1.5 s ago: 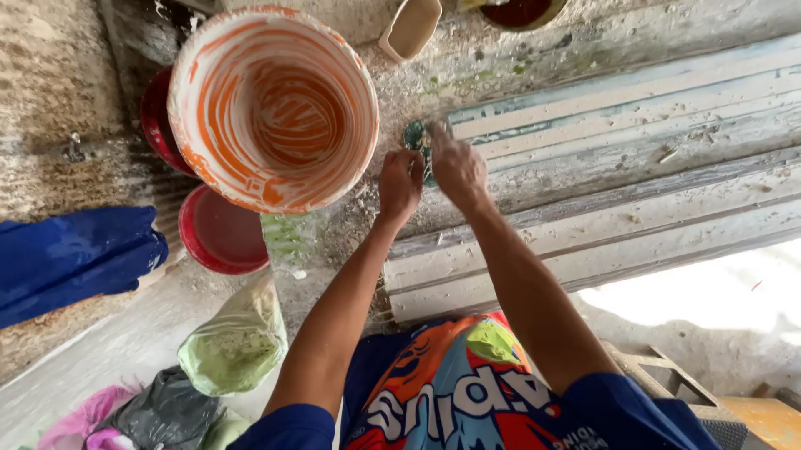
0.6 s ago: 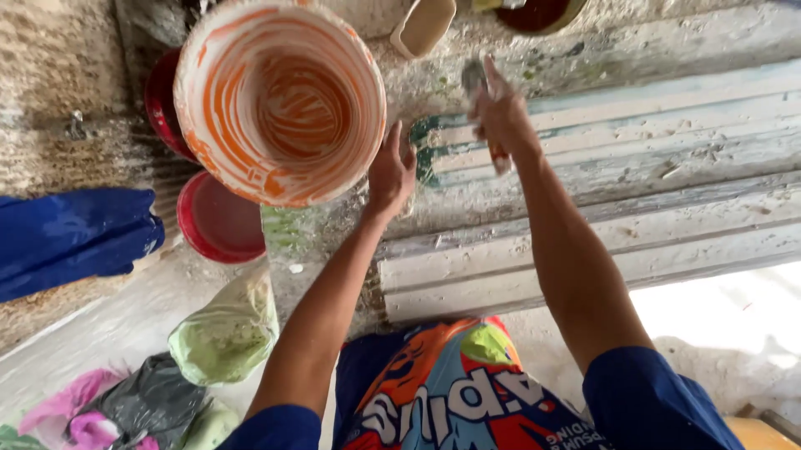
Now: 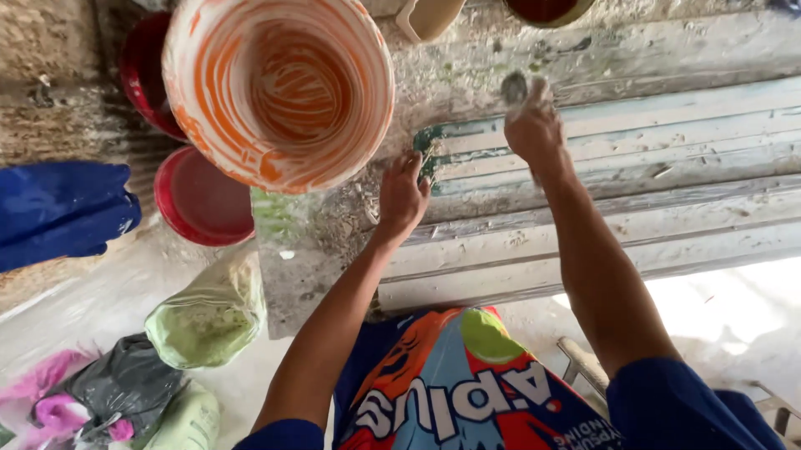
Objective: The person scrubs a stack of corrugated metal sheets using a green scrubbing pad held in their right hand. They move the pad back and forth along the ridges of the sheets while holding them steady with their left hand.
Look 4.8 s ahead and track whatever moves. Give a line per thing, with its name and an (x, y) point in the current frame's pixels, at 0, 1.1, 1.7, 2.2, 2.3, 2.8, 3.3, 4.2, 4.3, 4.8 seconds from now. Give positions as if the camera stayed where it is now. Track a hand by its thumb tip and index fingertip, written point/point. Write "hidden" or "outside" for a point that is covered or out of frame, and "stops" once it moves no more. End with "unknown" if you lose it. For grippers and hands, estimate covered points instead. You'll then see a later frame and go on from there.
metal scraper with red handle: (519, 106) (461, 114) (548, 104) (761, 60) (721, 74) outside outside outside outside outside
left hand: (427, 180)/(418, 151) (422, 192)/(408, 162) (440, 216)/(425, 201) (548, 236)/(539, 229) (597, 237)/(588, 236) (617, 285)/(611, 288) (704, 317)/(692, 320) outside outside outside
right hand: (501, 120)/(509, 101) (471, 116)/(471, 115) (542, 106)/(531, 98) (739, 62)/(749, 70) (696, 80)/(699, 82) outside outside outside outside outside

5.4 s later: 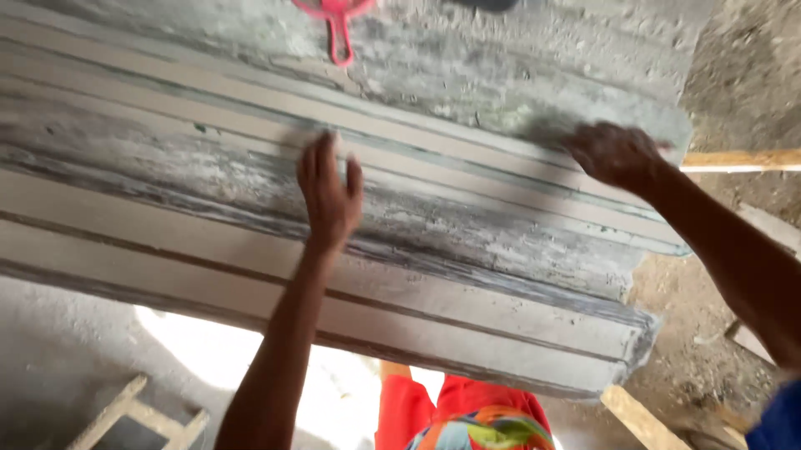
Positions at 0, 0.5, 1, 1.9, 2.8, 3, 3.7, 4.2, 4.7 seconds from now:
metal scraper with red handle: (607, 145) (595, 90) (487, 118) (648, 298) (630, 287) (657, 314) (702, 258) (709, 237) (691, 261)
left hand: (355, 160)/(333, 134) (396, 93)/(368, 59) (420, 105)/(394, 75) (551, 172)/(543, 128) (533, 215)/(532, 148) (570, 203)/(585, 140) (716, 200)/(703, 172) (704, 195)/(695, 167) (704, 197)/(696, 170)
right hand: (566, 153)/(545, 137) (551, 106)/(537, 91) (495, 123)/(491, 110) (656, 284)/(668, 274) (670, 264)/(642, 259) (680, 292)/(660, 277) (726, 234)/(684, 225) (728, 226)/(688, 214) (704, 263)/(671, 247)

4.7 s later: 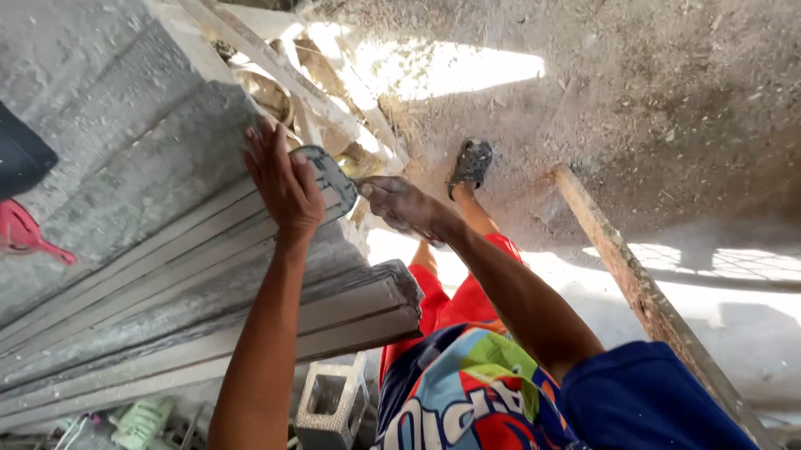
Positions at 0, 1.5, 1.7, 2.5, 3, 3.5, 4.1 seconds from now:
metal scraper with red handle: (376, 195) (396, 253) (400, 228) (353, 222) (363, 185) (351, 218) (373, 218)
left hand: (298, 155)/(279, 123) (293, 151)/(274, 122) (297, 161)/(273, 130) (297, 197)/(280, 163) (302, 188)/(281, 153) stops
right hand: (370, 203)/(355, 191) (378, 253)/(371, 246) (397, 208)/(391, 198) (341, 216)/(343, 191) (347, 189)/(353, 160) (331, 205)/(331, 179) (352, 207)/(353, 184)

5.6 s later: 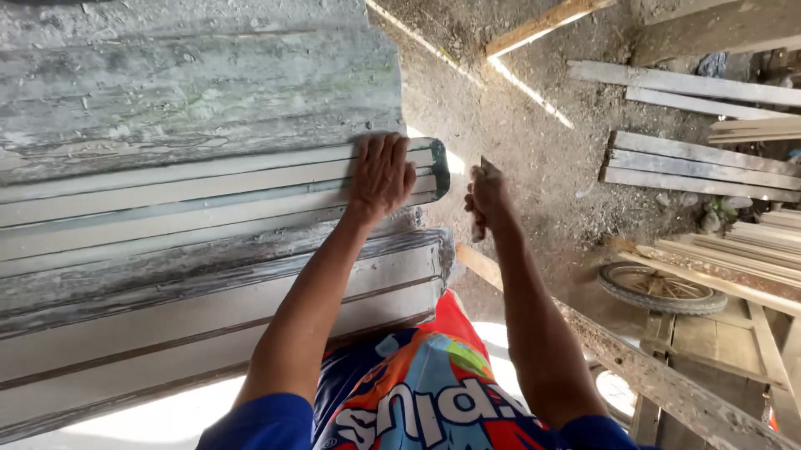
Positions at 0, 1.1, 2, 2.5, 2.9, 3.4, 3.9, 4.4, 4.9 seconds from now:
metal scraper with red handle: (483, 194) (516, 268) (484, 107) (436, 199) (418, 206) (353, 210) (324, 223) (280, 220) (265, 214)
left hand: (411, 163)/(403, 140) (441, 168)/(416, 131) (296, 277)/(264, 277) (279, 248)/(230, 268) (278, 253)/(234, 265) (276, 255)/(235, 264) (281, 256)/(238, 262) (274, 259)/(235, 266) (273, 262)/(238, 266)
right hand: (474, 169)/(472, 165) (521, 257)/(515, 254) (479, 98)/(462, 73) (443, 212)/(419, 196) (436, 218)/(412, 200) (361, 222)/(340, 209) (336, 233)/(312, 220) (287, 230)/(264, 216) (286, 217)/(260, 212)

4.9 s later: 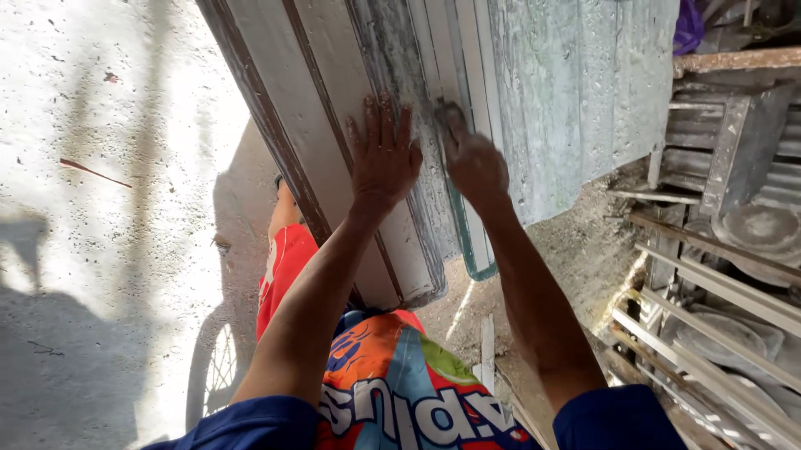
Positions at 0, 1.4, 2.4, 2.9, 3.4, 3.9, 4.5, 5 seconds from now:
metal scraper with red handle: (453, 125) (433, 30) outside outside (451, 211) outside (440, 26) (494, 296)
left hand: (415, 141)/(403, 104) (416, 143)/(406, 105) (416, 145)/(407, 103) (417, 147)/(406, 106) (410, 161)/(404, 126) (396, 159)/(391, 130) stops
right hand: (452, 146)/(454, 121) (416, 34)/(433, 7) outside outside (442, 225)/(446, 201) outside (421, 25)/(434, 40) (498, 289)/(503, 287)

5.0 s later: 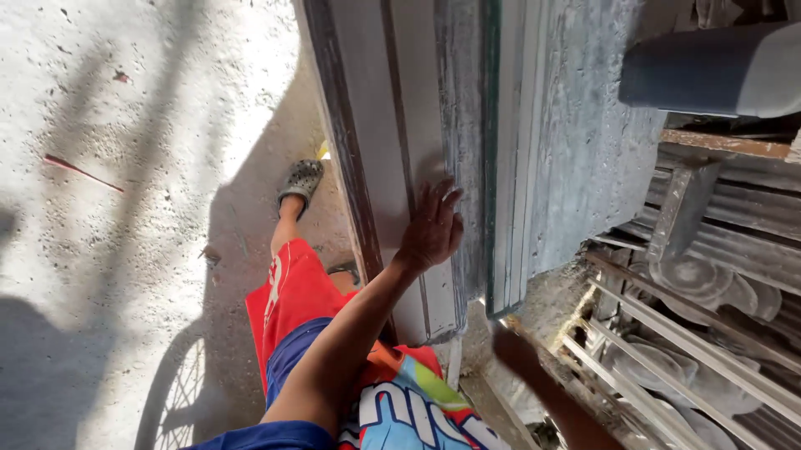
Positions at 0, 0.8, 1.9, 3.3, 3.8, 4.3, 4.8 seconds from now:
metal scraper with red handle: (497, 330) (527, 309) (536, 312) (534, 268) (539, 231) (537, 218) (534, 180)
left hand: (457, 217)/(458, 191) (510, 207)/(495, 171) (505, 213)/(498, 181) (494, 212)/(485, 179) stops
right hand: (501, 325)/(505, 322) (520, 313)/(531, 294) (531, 296)/(533, 276) (526, 276)/(532, 254) (532, 229)/(539, 205) (530, 223)/(537, 197) (528, 190)/(534, 167)

